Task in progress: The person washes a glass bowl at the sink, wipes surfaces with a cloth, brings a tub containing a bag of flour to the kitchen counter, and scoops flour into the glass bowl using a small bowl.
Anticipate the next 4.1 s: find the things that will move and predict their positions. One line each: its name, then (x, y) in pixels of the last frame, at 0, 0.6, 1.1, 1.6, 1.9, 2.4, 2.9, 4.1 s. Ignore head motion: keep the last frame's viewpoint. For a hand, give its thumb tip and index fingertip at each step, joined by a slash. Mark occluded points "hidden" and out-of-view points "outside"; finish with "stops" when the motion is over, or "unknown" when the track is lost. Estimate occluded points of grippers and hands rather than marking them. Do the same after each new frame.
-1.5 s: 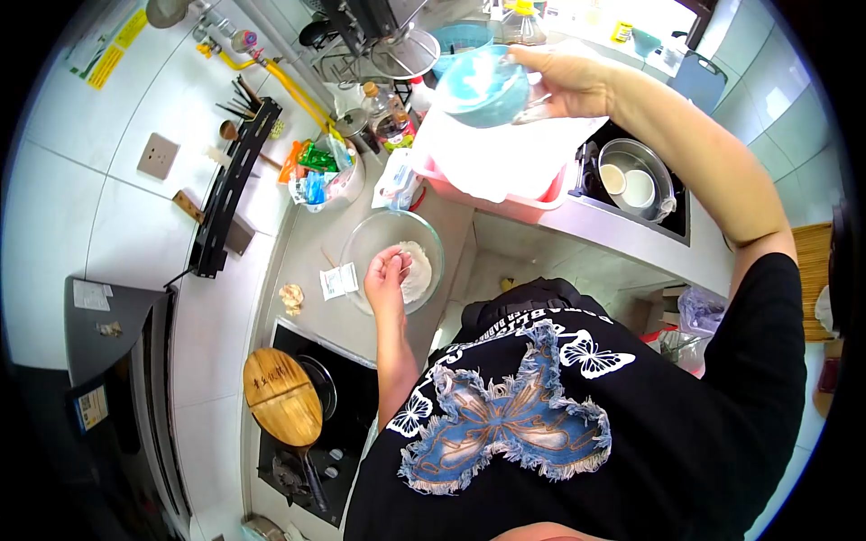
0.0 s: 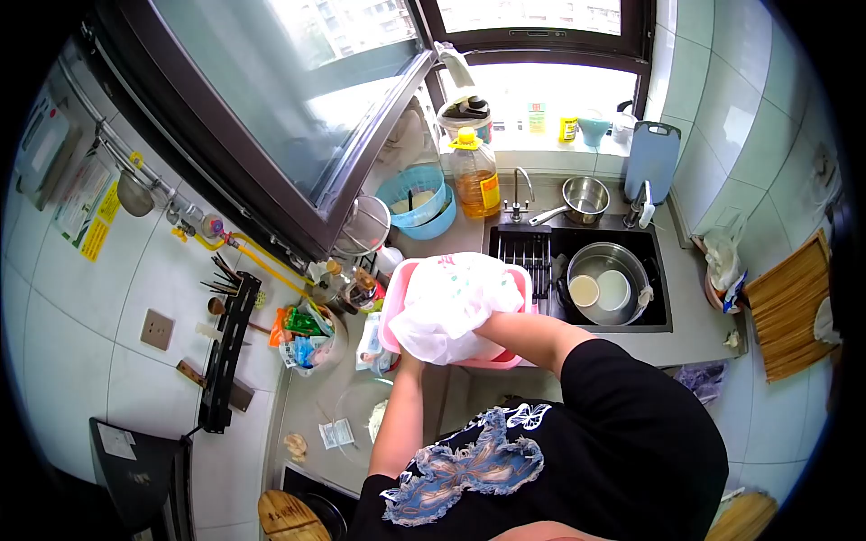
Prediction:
small blue bowl: hidden hidden (463, 323) (485, 286) (471, 287) (449, 288) (439, 297) (411, 375)
white plastic flour bag: (453, 306) (456, 316) (464, 336) (475, 344) (445, 338) (439, 351) (450, 397) (450, 397)
left hand: (433, 319)/(426, 304) (437, 324)/(427, 309) (375, 323)/(371, 306) (479, 328)/(461, 324) (421, 301)/(423, 265) (423, 309)/(422, 286) (391, 302)/(398, 292) (356, 446)/(356, 439)
right hand: (437, 317)/(432, 307) (428, 318)/(426, 311) (429, 306)/(421, 309) (475, 266)/(479, 266) (477, 265)/(475, 260) (464, 267)/(460, 264) (457, 273)/(449, 278) (413, 384)/(410, 356)

